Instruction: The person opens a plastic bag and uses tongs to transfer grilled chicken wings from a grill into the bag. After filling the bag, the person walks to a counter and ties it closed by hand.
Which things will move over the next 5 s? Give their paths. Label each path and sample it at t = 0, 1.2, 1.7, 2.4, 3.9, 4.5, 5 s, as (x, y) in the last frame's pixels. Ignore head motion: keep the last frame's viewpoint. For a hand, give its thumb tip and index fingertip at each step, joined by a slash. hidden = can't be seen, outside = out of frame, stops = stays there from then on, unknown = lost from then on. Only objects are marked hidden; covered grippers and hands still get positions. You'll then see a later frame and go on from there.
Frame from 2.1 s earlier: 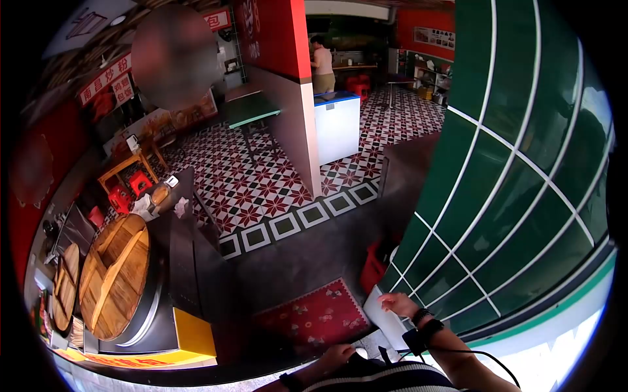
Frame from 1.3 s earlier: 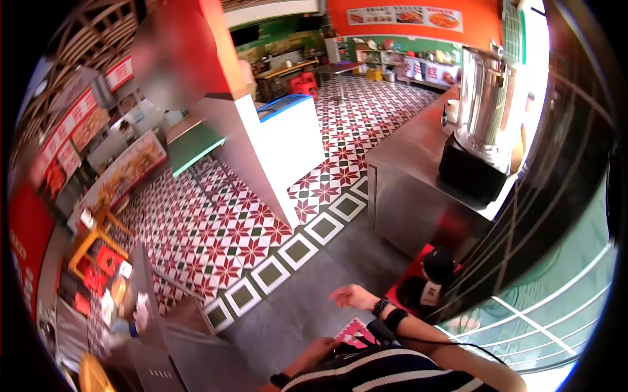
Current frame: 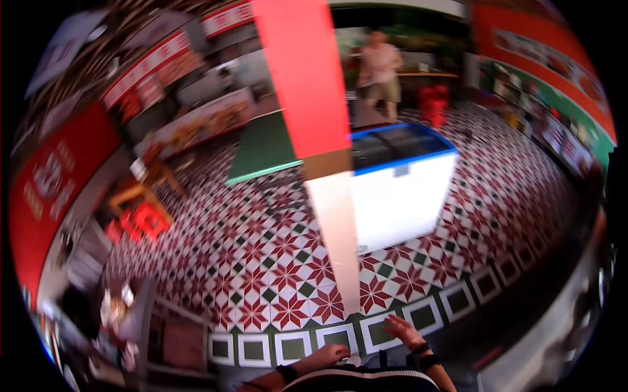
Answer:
left hand: (349, 355)/(348, 355) (177, 254)/(175, 249) (139, 227)/(134, 226) (119, 263)/(121, 265) (89, 294)/(90, 295) (66, 293)/(68, 294) (63, 304)/(66, 306)
right hand: (393, 326)/(390, 316) (185, 254)/(186, 254) (144, 240)/(144, 247) (104, 202)/(105, 205) (67, 249)/(67, 251) (70, 266)/(71, 267) (61, 277)/(62, 278)

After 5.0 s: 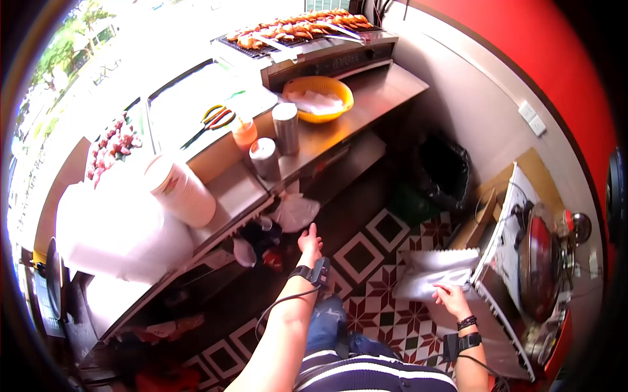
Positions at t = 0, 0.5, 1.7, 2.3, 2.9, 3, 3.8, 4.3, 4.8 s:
clear plastic bag: hidden (308, 208) (344, 156) (373, 112) (403, 87) (401, 86) (388, 105) stops
left hand: (314, 222)/(309, 229) (298, 208)/(300, 212) (366, 159)/(350, 149) (372, 126)/(367, 107) (398, 96)/(394, 90) (398, 95)/(395, 89) (380, 99)/(372, 97) (388, 97)/(375, 83) (379, 100)/(380, 103)
right hand: (438, 290)/(433, 287) (435, 201)/(430, 201) (350, 156)/(342, 158) (384, 114)/(377, 107) (426, 82)/(424, 73) (419, 85)/(413, 77) (401, 108)/(398, 110) (403, 105)/(403, 106) (395, 110)/(402, 108)

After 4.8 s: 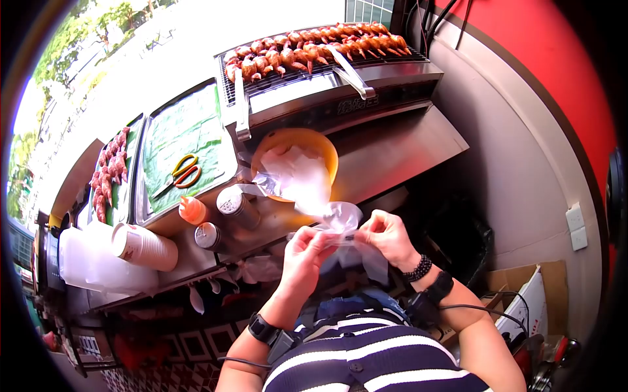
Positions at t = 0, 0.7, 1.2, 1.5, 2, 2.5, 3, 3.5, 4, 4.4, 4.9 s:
clear plastic bag: (341, 240) (423, 219) (412, 201) (382, 185) (401, 174) (395, 152) (393, 145) (395, 146) (406, 120) stops
metal tongs: (351, 73) (351, 73) (351, 73) (351, 73) (351, 73) (351, 73) (351, 73) (388, 69) (446, 53) (434, 49) (433, 51)
left hand: (322, 233)/(325, 235) (390, 192)/(403, 175) (353, 191)/(350, 174) (328, 209)/(330, 194) (372, 181)/(362, 178) (359, 155)/(354, 154) (369, 155)/(366, 156) (374, 147)/(371, 146) (376, 119)/(374, 119) (375, 126)/(371, 126) (379, 127)/(375, 127)
right hand: (359, 234)/(371, 233) (459, 205)/(461, 191) (454, 158)/(448, 138) (434, 187)/(416, 174) (426, 150)/(411, 125) (430, 133)/(418, 124) (357, 61)/(355, 74) (398, 74)/(397, 80) (456, 60)/(455, 54) (444, 55)/(444, 54) (445, 56)/(444, 53)

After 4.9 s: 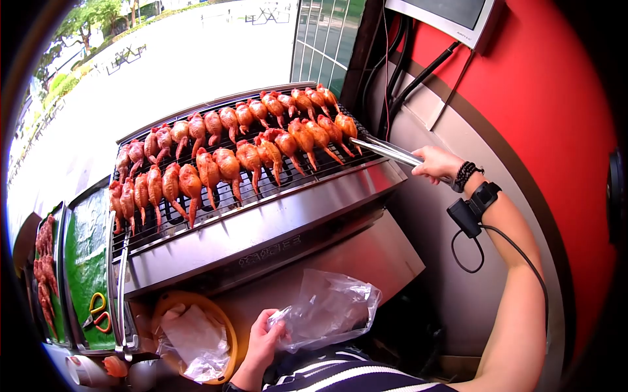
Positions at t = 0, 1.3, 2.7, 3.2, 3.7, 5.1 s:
metal tongs: (397, 154) (385, 147) (367, 308) (336, 306) (364, 286) (374, 153)
grilled chicken wing: (346, 128) (349, 127) (316, 327) (303, 330) (295, 317) (295, 317)
left hand: (284, 322)/(282, 315) (285, 321)/(284, 316) (275, 325)/(281, 314) (274, 327)/(281, 315) (266, 323)/(273, 312) (268, 325)/(271, 311)
right hand: (416, 172)/(414, 161) (405, 161)/(401, 156) (408, 295)/(396, 291) (365, 289)/(351, 289) (424, 273)/(400, 260) (380, 166)/(380, 168)

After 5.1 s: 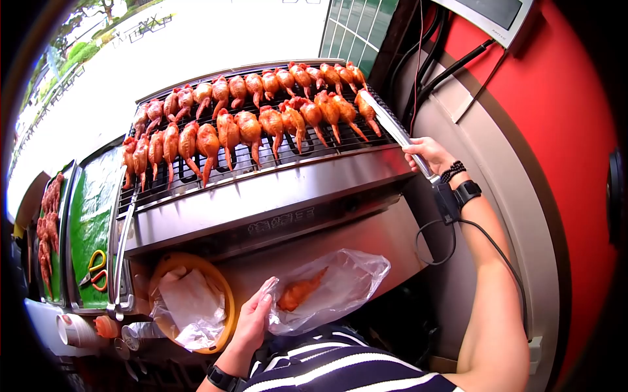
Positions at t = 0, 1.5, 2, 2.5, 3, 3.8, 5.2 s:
clear plastic bag: (329, 291) (328, 291) (328, 291) (327, 292) (329, 289) (316, 306) (318, 295)
metal tongs: (399, 134) (377, 273) (392, 139) (382, 133) (416, 161) (383, 326) (392, 143)
grilled chicken wing: (298, 292) (304, 291) (299, 292) (298, 292) (301, 290) (277, 303) (291, 302)
grilled chicken wing: (366, 109) (310, 310) (309, 311) (308, 312) (309, 311) (309, 309) (296, 320)
grilled chicken wing: (344, 110) (344, 110) (344, 110) (344, 108) (367, 112) (332, 288) (323, 281)
left hand: (270, 296)/(274, 282) (270, 296)/(276, 281) (272, 296)/(280, 282) (271, 296)/(280, 282) (272, 295)/(277, 280) (288, 307)/(296, 288) (266, 297)/(278, 298)
right hand: (404, 148)/(404, 150) (435, 267)/(415, 251) (415, 168)/(420, 156) (402, 152)/(403, 143) (434, 185)/(427, 167) (390, 343)/(392, 344) (401, 159)/(404, 161)

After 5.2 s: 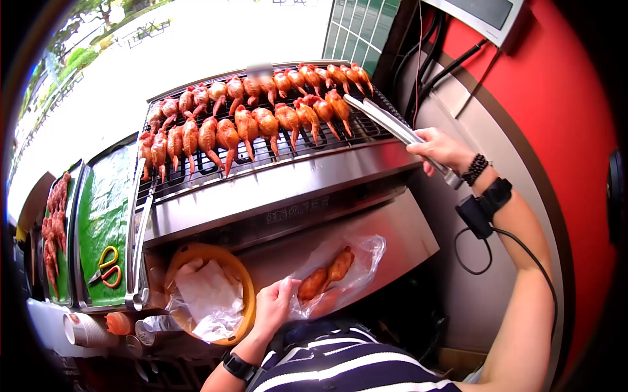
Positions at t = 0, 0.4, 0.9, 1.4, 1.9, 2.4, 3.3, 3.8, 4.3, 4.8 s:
clear plastic bag: (339, 276) (339, 274) (333, 274) (340, 272) (338, 279) (326, 289) (335, 283) (349, 272) stops
metal tongs: (400, 133) (374, 123) (369, 123) (403, 151) (393, 317) (349, 322) (370, 214) (421, 194) (402, 200) (387, 134)
grilled chicken wing: (312, 284) (313, 282) (309, 282) (316, 277) (316, 280) (298, 290) (316, 284) (326, 272) (327, 278) (318, 267)
grilled chicken wing: (316, 305) (319, 298) (312, 297) (330, 292) (323, 298) (322, 300) (319, 303) (328, 289) (327, 287) (318, 290)
grilled chicken wing: (339, 266) (338, 264) (332, 264) (341, 262) (341, 258) (323, 271) (340, 269) (350, 259) (351, 253) (343, 257)
grilled chicken wing: (339, 107) (339, 107) (338, 107) (362, 117) (343, 286) (340, 282) (349, 284) (349, 275) stops
left hand: (289, 280)/(299, 282) (292, 279)/(304, 277) (293, 281)/(304, 278) (295, 279)/(305, 273) (301, 284)/(311, 275) (309, 302)/(318, 286) (309, 302)/(305, 276) (305, 283)/(304, 255) (292, 287)/(292, 282) (295, 283)/(295, 273)
right hand: (410, 147)/(411, 149) (374, 130)/(380, 135) (367, 129)/(375, 134) (415, 163)/(414, 169) (414, 341)/(405, 340) (344, 326)/(344, 335) (375, 253)/(386, 233) (406, 237)/(411, 216) (420, 246)/(416, 222) (400, 152)/(402, 146)

